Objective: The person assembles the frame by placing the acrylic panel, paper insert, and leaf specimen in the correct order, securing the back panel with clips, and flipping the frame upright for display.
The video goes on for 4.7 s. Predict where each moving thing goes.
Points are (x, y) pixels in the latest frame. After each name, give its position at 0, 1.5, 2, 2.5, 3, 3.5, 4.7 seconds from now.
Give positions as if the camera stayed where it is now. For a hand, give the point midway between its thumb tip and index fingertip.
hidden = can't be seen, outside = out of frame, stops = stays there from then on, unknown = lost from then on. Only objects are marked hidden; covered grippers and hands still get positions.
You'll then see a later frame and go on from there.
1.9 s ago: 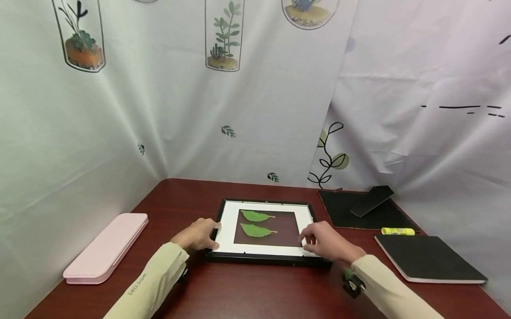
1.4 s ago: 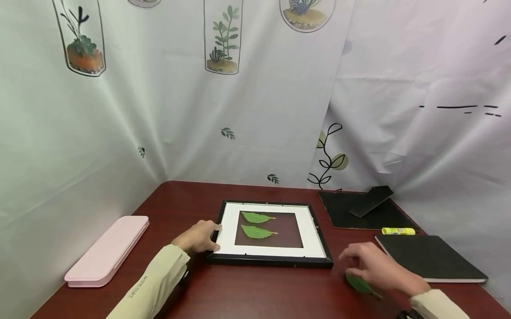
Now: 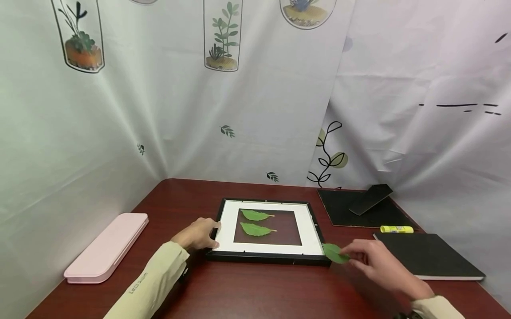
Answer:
dark green leaf: (335, 253) (281, 226) stops
right hand: (343, 263) (285, 230) (280, 233) (280, 233) (300, 229) (327, 221) (359, 203)

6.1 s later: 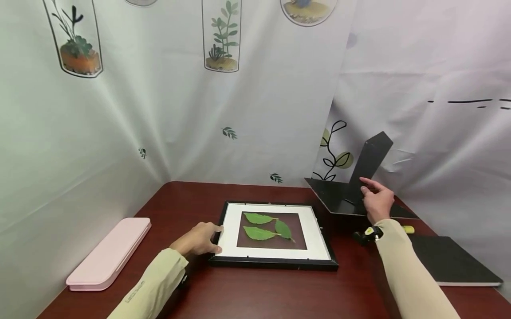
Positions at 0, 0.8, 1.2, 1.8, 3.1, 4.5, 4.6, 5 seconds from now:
black back panel with stand: (358, 198) (300, 207) (283, 209) (270, 216) (271, 219) (269, 229) stops
left hand: (217, 243) (266, 210) (252, 212) (226, 218) (228, 225) (216, 237) stops
right hand: (362, 183) (304, 191) (290, 191) (304, 208) (313, 214) (312, 224) stops

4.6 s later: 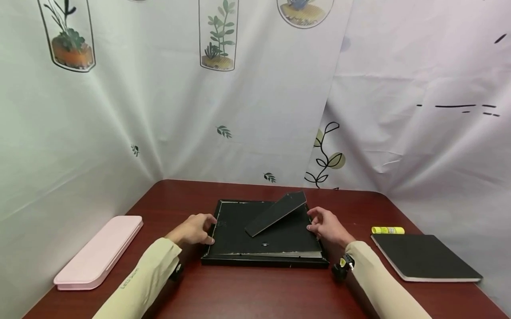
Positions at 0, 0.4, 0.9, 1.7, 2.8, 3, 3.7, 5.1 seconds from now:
left hand: (210, 236) (209, 236) (210, 236) (214, 238) (215, 239) (214, 240) (214, 240) (225, 239)
right hand: (305, 223) (304, 226) (302, 233) (297, 242) (296, 244) (295, 245) stops

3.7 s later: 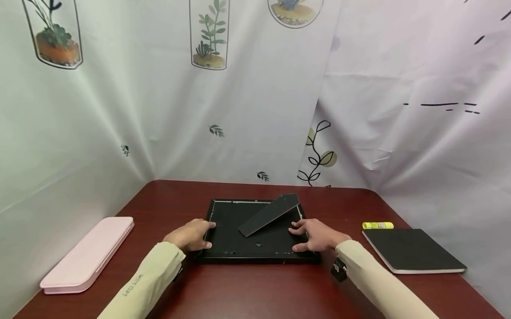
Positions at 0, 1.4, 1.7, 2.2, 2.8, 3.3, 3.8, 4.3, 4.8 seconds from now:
left hand: (207, 239) (218, 238) (221, 236) (224, 236) (225, 230) (211, 223) (207, 218) (210, 219) (217, 220)

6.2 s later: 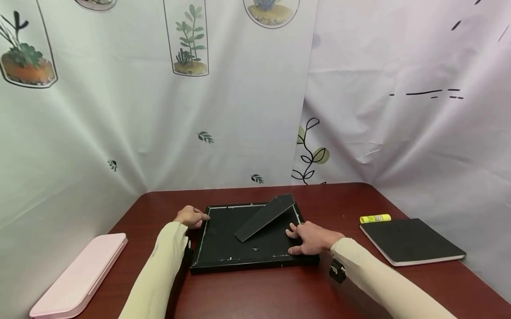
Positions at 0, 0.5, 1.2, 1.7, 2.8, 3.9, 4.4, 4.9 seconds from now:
left hand: (200, 221) (200, 221) (198, 221) (199, 221) (200, 222) (198, 222) (201, 220) (212, 214)

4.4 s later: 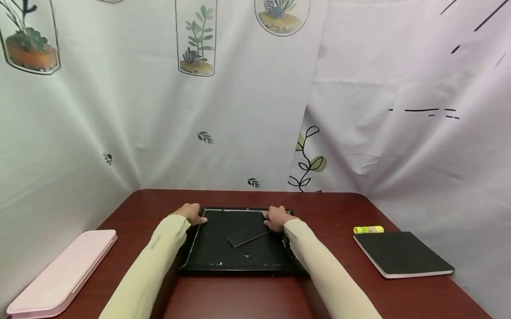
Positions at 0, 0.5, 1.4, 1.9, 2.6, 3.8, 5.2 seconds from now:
left hand: (196, 221) (207, 216) (207, 216) (207, 217) (207, 223) (194, 253) (211, 246)
right hand: (260, 221) (258, 222) (257, 222) (257, 223) (256, 223) (272, 227) (286, 249)

